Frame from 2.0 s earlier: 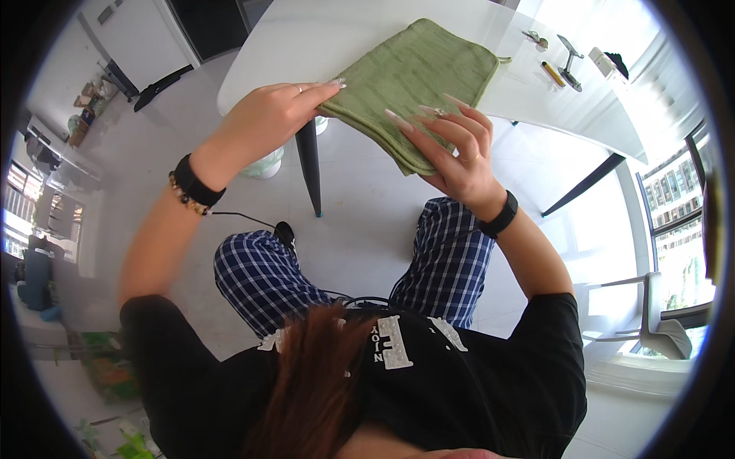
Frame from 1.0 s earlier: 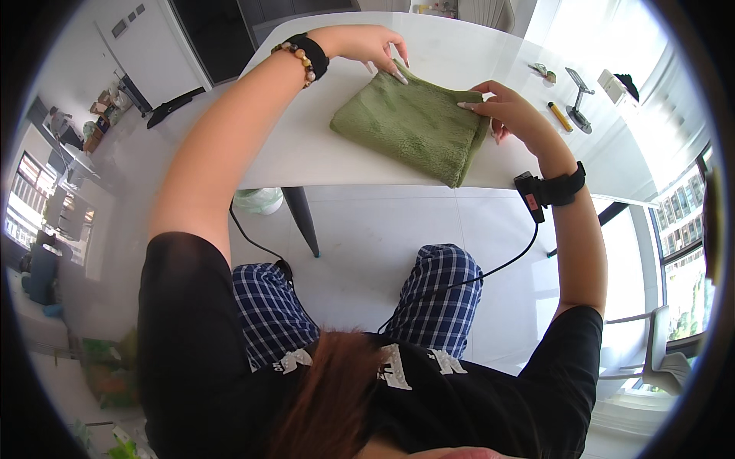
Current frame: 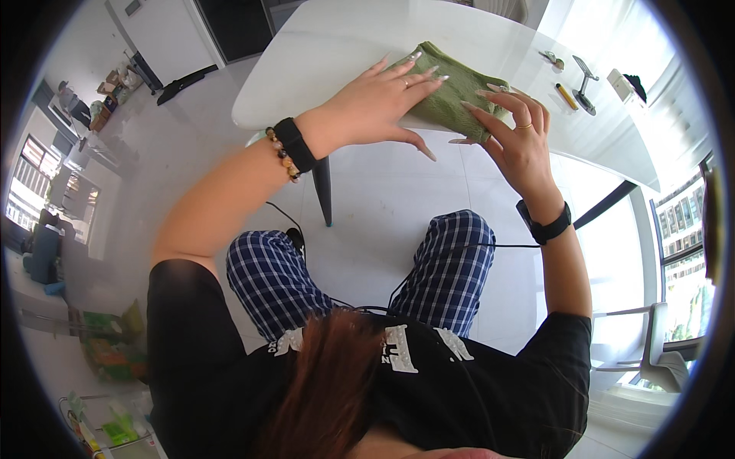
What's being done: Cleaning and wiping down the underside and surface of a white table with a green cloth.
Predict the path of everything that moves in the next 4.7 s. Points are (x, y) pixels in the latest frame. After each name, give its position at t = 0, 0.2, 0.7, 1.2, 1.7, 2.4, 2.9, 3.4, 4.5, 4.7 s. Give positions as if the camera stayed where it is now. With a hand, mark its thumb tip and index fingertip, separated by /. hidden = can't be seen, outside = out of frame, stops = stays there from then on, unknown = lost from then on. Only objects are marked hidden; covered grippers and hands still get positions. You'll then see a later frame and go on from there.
green cloth: (446, 92) (447, 103) (358, 232) (296, 212) (221, 233) (257, 177) (297, 137) (323, 125) (341, 202) (339, 172)
left hand: (425, 140)/(439, 81) (443, 143)/(459, 106) (358, 204)/(355, 191) (274, 213)/(262, 204) (227, 234)/(234, 211) (260, 152)/(270, 145) (291, 127)/(302, 110) (308, 98)/(305, 79) (343, 193)/(340, 197) (336, 157)/(333, 148)
right hand: (484, 137)/(474, 111) (486, 142)/(482, 116) (377, 173)/(388, 169) (271, 201)/(290, 179) (225, 295)/(229, 284) (326, 120)/(315, 102) (367, 86)/(377, 51) (532, 79)/(521, 61) (538, 89)/(536, 70) (550, 81)/(548, 62)

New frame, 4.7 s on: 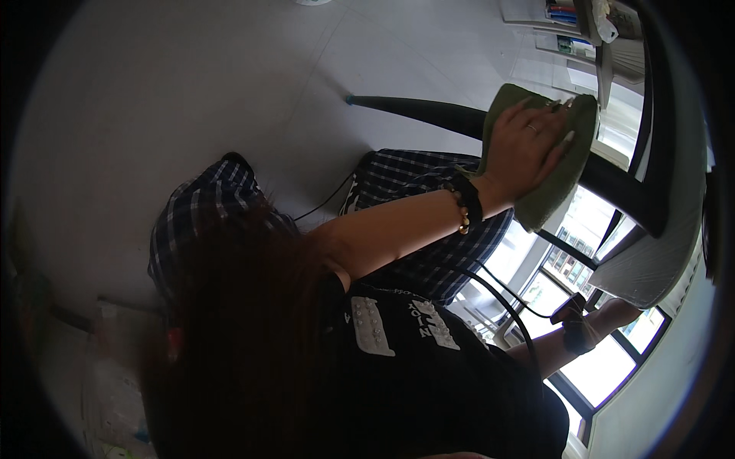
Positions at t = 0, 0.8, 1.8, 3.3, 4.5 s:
green cloth: (546, 149) (417, 98) (415, 89) (614, 167) (434, 103)
left hand: (565, 146)/(564, 123) (433, 105)/(435, 102) (406, 73)/(418, 90) (607, 195)/(631, 156) (437, 120)/(436, 85)
right hand: (644, 292)/(651, 279) (642, 297)/(650, 283) (638, 292)/(645, 288) (649, 269)/(654, 260) (653, 295)/(656, 295)

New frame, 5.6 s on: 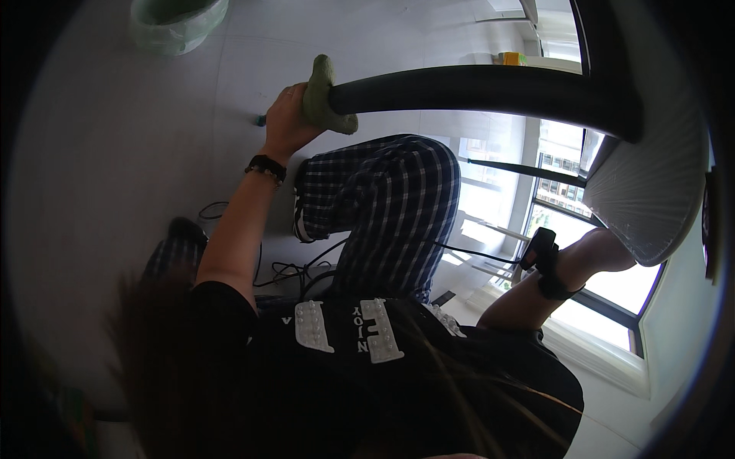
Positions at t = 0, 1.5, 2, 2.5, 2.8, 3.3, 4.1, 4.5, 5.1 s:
green cloth: (324, 98) (309, 35) (288, 49) (238, 94) (247, 86) (330, 0) (201, 106) (227, 120) (328, 124)
left hand: (331, 114)/(314, 86) (409, 1)/outside (302, 58)/(293, 33) (256, 96)/(244, 85) (262, 94)/(250, 77) (345, 18)/outside (161, 72)/(232, 48) (168, 117)/(227, 97) (246, 86)/(286, 85)

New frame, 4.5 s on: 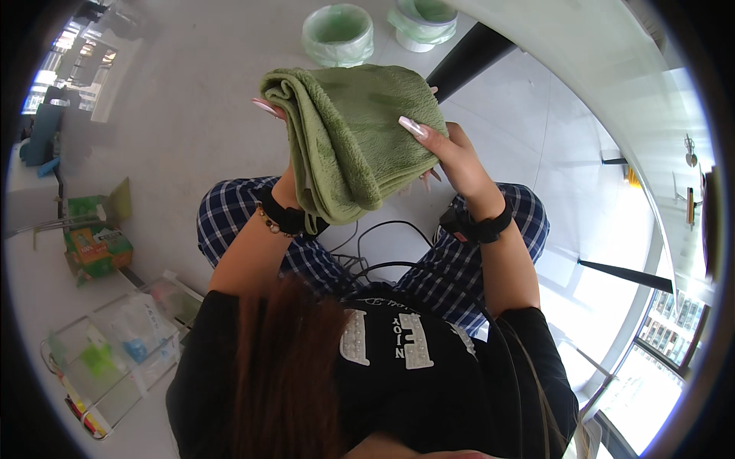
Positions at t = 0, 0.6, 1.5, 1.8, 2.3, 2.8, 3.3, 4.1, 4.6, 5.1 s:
green cloth: (350, 135) (431, 161) (410, 154) (397, 146) (376, 116) (387, 115) (413, 141) (409, 142) (416, 140) (416, 137)
left hand: (309, 120)/(358, 121) (364, 112)/(404, 122) (383, 156)/(387, 148) (321, 157)/(327, 129) (284, 105)/(303, 89) (291, 115)/(309, 97) (366, 142)/(376, 122) (317, 113)/(354, 112) (386, 145)/(392, 131) (402, 153)/(405, 138)
right hand: (420, 123)/(399, 144) (510, 152)/(488, 145) (452, 130)/(455, 148) (483, 107)/(442, 105) (487, 94)/(413, 124) (502, 107)/(427, 87) (460, 116)/(437, 117) (449, 117)/(442, 129) (443, 127)/(436, 137) (444, 127)/(435, 126)

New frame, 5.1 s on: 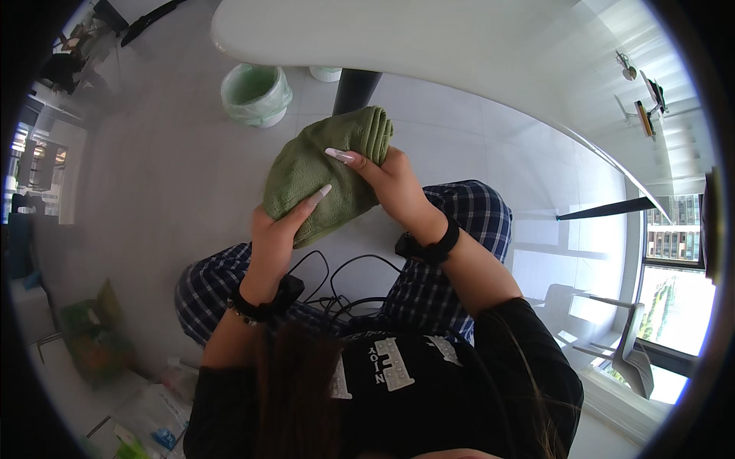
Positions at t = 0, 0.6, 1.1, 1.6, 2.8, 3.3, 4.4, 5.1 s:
green cloth: (325, 176) (329, 180) (477, 213) hidden (551, 75) (440, 28) (305, 149) (271, 172)
left hand: (314, 196)/(316, 179) (291, 190)/(302, 175) (302, 186)/(315, 186) (350, 229)/(363, 227) (353, 229)/(365, 227) (337, 219)/(357, 224) (197, 173)/(203, 172) (220, 159)/(247, 139)
right hand: (347, 155)/(343, 156) (355, 173)/(359, 162) (522, 237)/(549, 186) unknown

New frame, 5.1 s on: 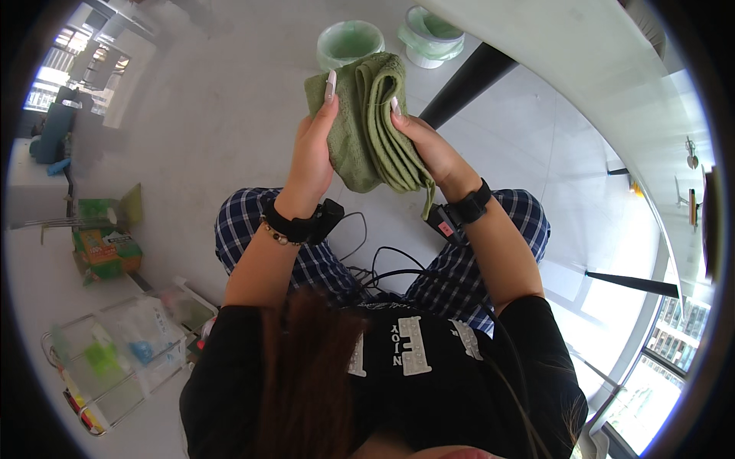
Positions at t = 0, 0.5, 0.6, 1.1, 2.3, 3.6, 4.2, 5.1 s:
green cloth: (367, 124) (362, 110) (363, 114) (370, 118) (403, 136) (394, 89) (368, 109) (263, 92)
left hand: (327, 93)/(353, 87) (326, 93)/(347, 87) (325, 95)/(346, 89) (331, 104)/(348, 95) (368, 119)/(380, 108) (320, 87)/(350, 70) (311, 96)/(368, 69) (221, 97)/(245, 59)
right hand: (395, 107)/(369, 123) (431, 89)/(399, 97) (417, 97)/(400, 98) (420, 118)/(419, 105) (461, 109)/(458, 103) (459, 58)/(459, 48) (402, 21)/(423, 5) outside

